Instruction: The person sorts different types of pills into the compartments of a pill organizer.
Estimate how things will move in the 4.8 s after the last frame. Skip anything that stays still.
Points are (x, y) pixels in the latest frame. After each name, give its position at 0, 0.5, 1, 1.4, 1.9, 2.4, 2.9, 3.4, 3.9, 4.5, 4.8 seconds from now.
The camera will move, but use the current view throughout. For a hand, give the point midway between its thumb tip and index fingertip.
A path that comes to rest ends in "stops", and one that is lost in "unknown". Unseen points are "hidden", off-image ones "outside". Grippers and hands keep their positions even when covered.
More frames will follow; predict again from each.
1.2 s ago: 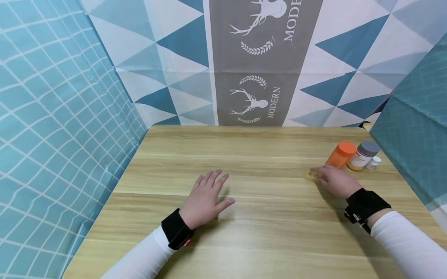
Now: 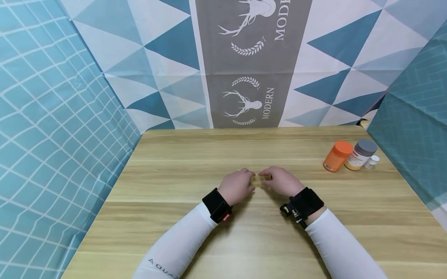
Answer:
orange pill bottle: (335, 159) (335, 159) (335, 159) (335, 159) (335, 159) (335, 159) (335, 159) (335, 159) (327, 159) (279, 166) (255, 185)
orange bottle cap: (343, 148) (343, 148) (343, 148) (343, 148) (343, 148) (343, 148) (343, 148) (343, 148) (334, 148) (288, 157) (260, 176)
left hand: (251, 183) (254, 181) (253, 182) (254, 172) (254, 172) (255, 177) (256, 171) (254, 163) (254, 162) (255, 172) (257, 185)
right hand: (257, 180) (256, 179) (256, 179) (256, 179) (256, 178) (256, 179) (260, 173) (327, 135) (328, 146) (278, 156) (250, 175)

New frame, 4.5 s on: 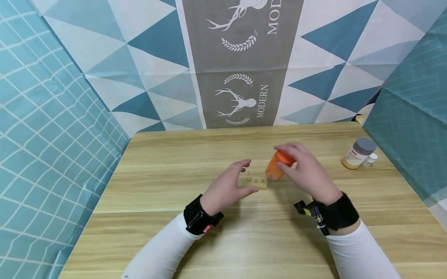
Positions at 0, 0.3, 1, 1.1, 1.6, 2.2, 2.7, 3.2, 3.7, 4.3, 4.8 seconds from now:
orange pill bottle: (277, 168) (251, 189) (248, 191) stops
orange bottle cap: (285, 158) (256, 179) (251, 186) stops
left hand: (252, 175) (253, 189) (250, 195) stops
right hand: (275, 157) (246, 179) (241, 188) (243, 190) (245, 193) (241, 190) (241, 186) (243, 188) stops

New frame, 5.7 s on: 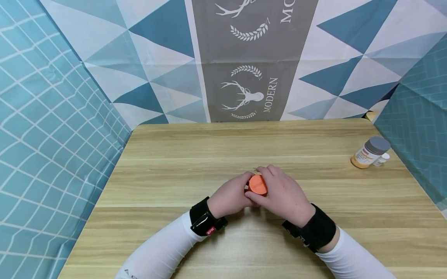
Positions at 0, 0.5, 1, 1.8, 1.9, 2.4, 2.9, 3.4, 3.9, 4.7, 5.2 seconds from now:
orange pill bottle: (254, 191) (254, 193) (254, 192) (256, 191) (257, 191) (257, 191) (257, 191) (257, 191) (254, 189) (243, 175) (242, 174)
orange bottle cap: (258, 184) (256, 186) (258, 184) (269, 173) (275, 168) (287, 168) (280, 176) (282, 176) (285, 174) (289, 171) (289, 171)
left hand: (255, 194) (258, 190) (256, 194) (257, 194) (257, 195) (257, 194) (257, 195) (257, 195) (253, 195) (242, 179) (241, 177)
right hand: (248, 185) (249, 185) (249, 186) (262, 175) (269, 168) (284, 172) (281, 180) (277, 174) (259, 179) (259, 182) (259, 183)

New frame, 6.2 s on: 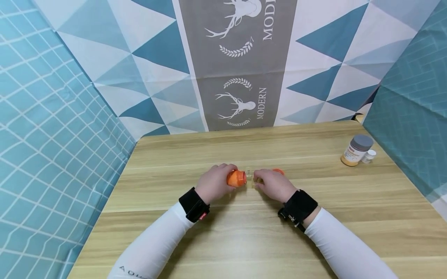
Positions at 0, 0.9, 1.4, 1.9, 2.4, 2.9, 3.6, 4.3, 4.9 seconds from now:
orange pill bottle: (235, 178) (239, 177) (242, 178) (244, 177) (247, 176) (248, 176) (240, 177) stops
small round white pill: hidden hidden hidden hidden hidden (228, 238) (228, 238) (228, 238) (237, 214)
right hand: (251, 185) (251, 185) (251, 185) (251, 186) (251, 185) (252, 185) (250, 185) (226, 238) (226, 243)

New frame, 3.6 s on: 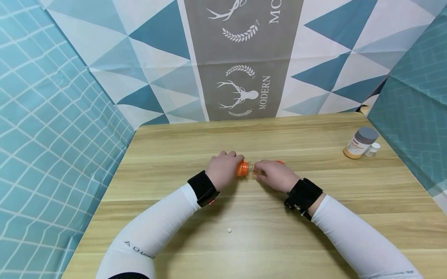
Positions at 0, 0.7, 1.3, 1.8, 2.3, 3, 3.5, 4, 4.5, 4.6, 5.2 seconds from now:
orange pill bottle: (242, 169) (240, 169) (242, 170) (240, 169) (242, 169) (244, 169) (248, 168) (252, 168) (253, 168) (253, 168) (240, 162)
small round white pill: (229, 230) (229, 230) (239, 206) (247, 188) (250, 171) hidden hidden hidden hidden hidden hidden
left hand: (234, 166) (234, 166) (234, 167) (234, 166) (235, 167) (236, 166) (241, 166) (243, 169) (244, 167) stops
right hand: (252, 177) (227, 230) (228, 235) (244, 192) (248, 174) (251, 174) (253, 175) (255, 177) stops

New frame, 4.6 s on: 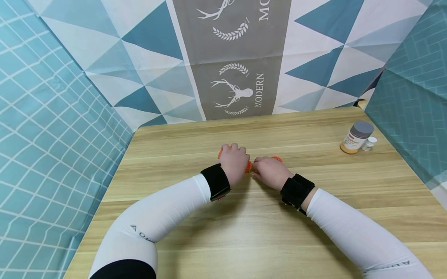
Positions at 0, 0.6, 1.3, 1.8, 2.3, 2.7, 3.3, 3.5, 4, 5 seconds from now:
translucent yellow pill organizer: (254, 172) (253, 173) (252, 173) (247, 173) (242, 172) stops
orange pill bottle: (247, 166) (235, 160) (243, 166) (236, 167) (230, 164) (223, 163) (219, 169) (220, 169) (222, 172) (226, 178)
left hand: (239, 166) (240, 163) (235, 164) (230, 167) (226, 164) (219, 165) (216, 170) (217, 171) (220, 173) (224, 176)
right hand: (250, 175) (250, 175) (248, 174) (247, 173) (246, 170) (237, 179) (232, 190) (232, 191) (238, 192) (227, 165)

